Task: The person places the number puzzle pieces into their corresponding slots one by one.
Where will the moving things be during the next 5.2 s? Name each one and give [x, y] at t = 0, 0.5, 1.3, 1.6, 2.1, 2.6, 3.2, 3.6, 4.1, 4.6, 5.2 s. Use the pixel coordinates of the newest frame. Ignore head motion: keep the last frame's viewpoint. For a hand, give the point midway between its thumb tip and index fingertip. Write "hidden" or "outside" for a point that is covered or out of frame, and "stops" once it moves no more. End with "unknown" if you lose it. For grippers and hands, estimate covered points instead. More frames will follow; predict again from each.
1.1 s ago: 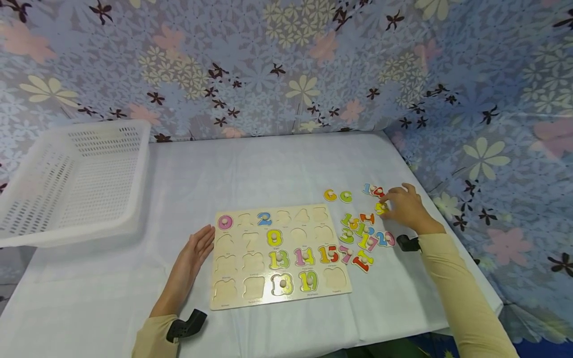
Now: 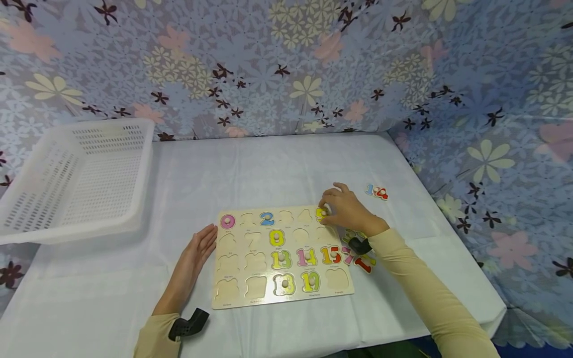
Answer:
yellow and pink number 17 puzzle piece: [370, 244] [370, 244] [370, 244] [370, 243] [370, 244] [367, 237] [304, 235] [255, 285] stops
right hand: [327, 214] [328, 216] [376, 229] [378, 244] [378, 245] [373, 240] [312, 235] [267, 281] [263, 286] [273, 277] [369, 254]

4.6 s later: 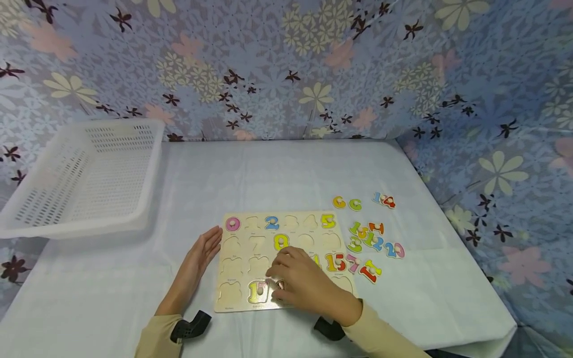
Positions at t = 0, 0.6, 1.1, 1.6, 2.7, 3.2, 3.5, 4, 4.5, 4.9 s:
pink number 7 puzzle piece: [353, 263] [353, 263] [353, 263] [353, 261] [256, 242] stops
right hand: [279, 283] [376, 263] [365, 265] [360, 262] [265, 245] [276, 239] [340, 230] [382, 228] [379, 227] [381, 231]

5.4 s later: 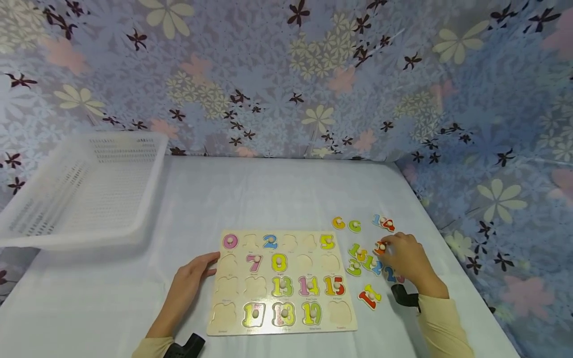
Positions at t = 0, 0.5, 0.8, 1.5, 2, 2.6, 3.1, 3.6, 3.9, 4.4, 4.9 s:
orange number 1 puzzle piece: [381, 248] [295, 235] [258, 239] [250, 241] stops
green and orange number 16 puzzle piece: [358, 253] [358, 253] [358, 253] [358, 253] [358, 253] [358, 253] [360, 251] [360, 250] [360, 249] [317, 255] [225, 312]
right hand: [383, 248] [301, 237] [266, 242] [261, 242] [336, 247] [377, 257] [366, 252] [366, 253] [367, 252] [325, 258] [241, 305]

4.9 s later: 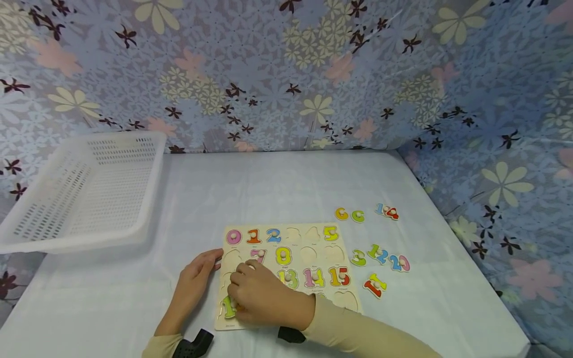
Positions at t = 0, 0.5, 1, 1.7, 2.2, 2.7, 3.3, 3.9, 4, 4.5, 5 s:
green and blue number 12 puzzle piece: [378, 253] [378, 253] [378, 253] [378, 253] [381, 252] [354, 246] [273, 269] [260, 281] stops
right hand: [246, 299] [241, 300] [254, 300] [391, 254] [385, 255] [361, 248] [282, 269] [271, 280] [271, 280] [301, 256] [389, 241]

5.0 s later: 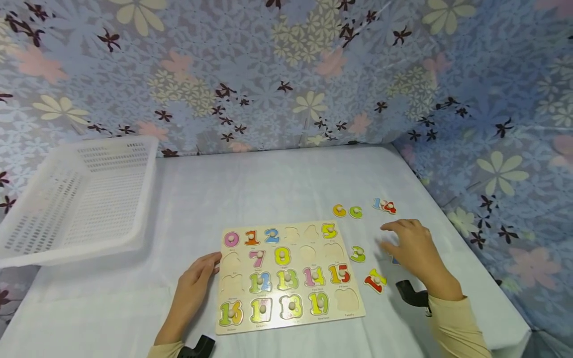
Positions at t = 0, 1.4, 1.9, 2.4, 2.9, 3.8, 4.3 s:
blue and pink number 20 puzzle piece: hidden [377, 269] [348, 295] stops
green number 3 puzzle piece: [357, 255] [357, 255] [357, 255] [357, 255] [357, 255] [358, 252] [341, 243]
right hand: [386, 236] [377, 270] [351, 297] [350, 300] [366, 273] [364, 253] [347, 243]

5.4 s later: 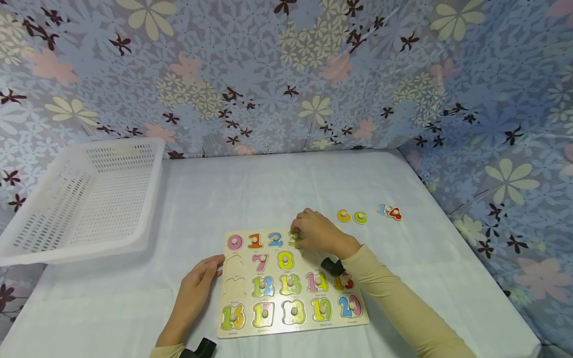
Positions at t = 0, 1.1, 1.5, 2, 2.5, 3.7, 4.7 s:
yellow and red number 11 puzzle piece: [380, 287] [380, 287] [380, 285] [382, 279] [380, 278] [233, 288] [236, 288]
right hand: [300, 240] [384, 257] [381, 284] [384, 283] [384, 279] [242, 288] [343, 226]

